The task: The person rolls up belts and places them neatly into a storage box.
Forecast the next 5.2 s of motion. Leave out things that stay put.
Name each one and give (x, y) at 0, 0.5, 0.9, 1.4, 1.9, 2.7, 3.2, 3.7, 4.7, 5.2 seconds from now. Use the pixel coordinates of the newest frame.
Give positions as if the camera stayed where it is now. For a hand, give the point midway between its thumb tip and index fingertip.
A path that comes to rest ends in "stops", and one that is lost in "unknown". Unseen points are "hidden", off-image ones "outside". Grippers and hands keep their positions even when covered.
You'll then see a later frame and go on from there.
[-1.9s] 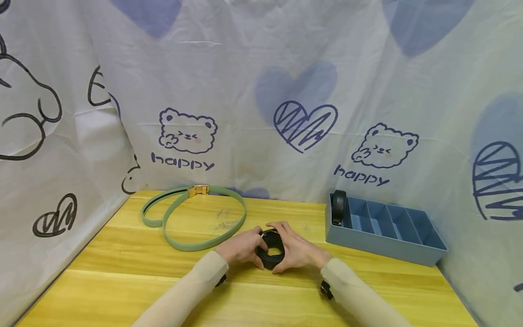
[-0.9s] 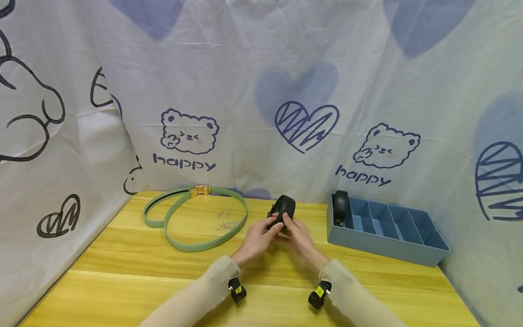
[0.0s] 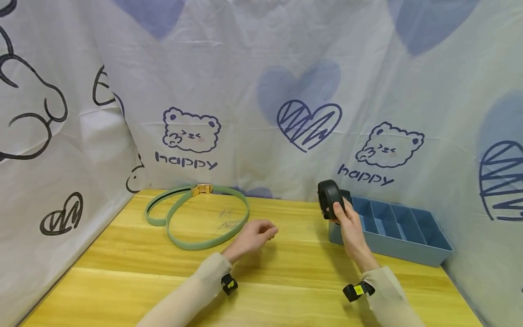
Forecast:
wide rolled black belt: (329, 198) (369, 198) (368, 202) (360, 202) (360, 210) (361, 210) (362, 211) stops
left hand: (277, 228) (291, 222) (315, 226) (333, 229) (335, 233) (333, 234) (320, 237) (290, 256) (175, 213) (185, 225)
right hand: (327, 198) (364, 202) (367, 201) (361, 195) (355, 201) (360, 202) (368, 198) (325, 200) (248, 247) (223, 245)

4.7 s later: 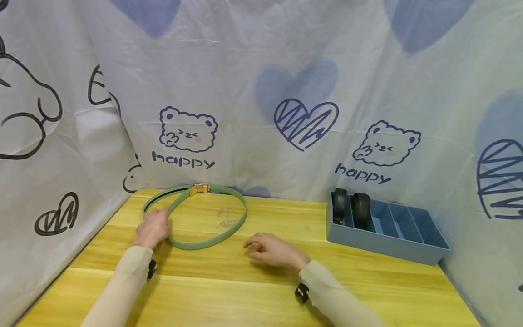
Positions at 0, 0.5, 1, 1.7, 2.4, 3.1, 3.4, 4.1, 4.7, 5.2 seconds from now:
green belt with gold buckle: (195, 214) (203, 218) (218, 222) (248, 219) (253, 224) (255, 225) stops
left hand: (172, 213) (182, 225) (204, 235) (240, 249) (233, 251) (241, 256) (243, 254) stops
right hand: (245, 246) (220, 245) (246, 251) (276, 228) (237, 251) (243, 256) (243, 255) (245, 252) (245, 250) (248, 249)

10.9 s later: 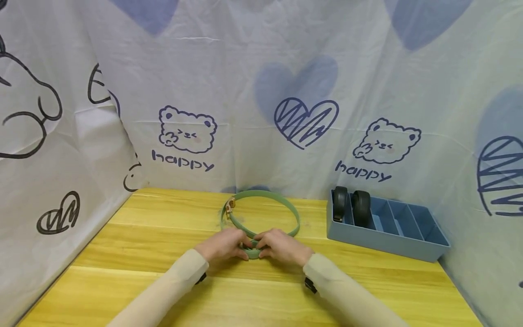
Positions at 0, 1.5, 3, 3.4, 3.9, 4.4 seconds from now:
right hand: (255, 249) (256, 249) (254, 247) (253, 248) (254, 243) (250, 226)

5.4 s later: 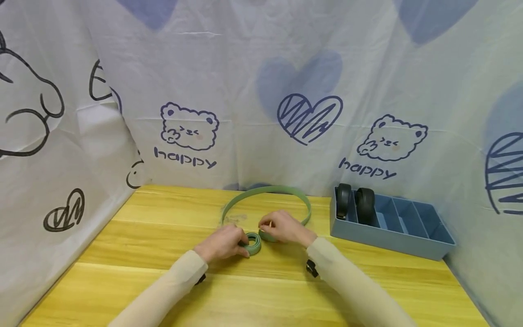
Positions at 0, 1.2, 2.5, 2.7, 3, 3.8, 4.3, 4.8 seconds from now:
right hand: (260, 223) (247, 243) (248, 244) (250, 245) (250, 246) (250, 243) stops

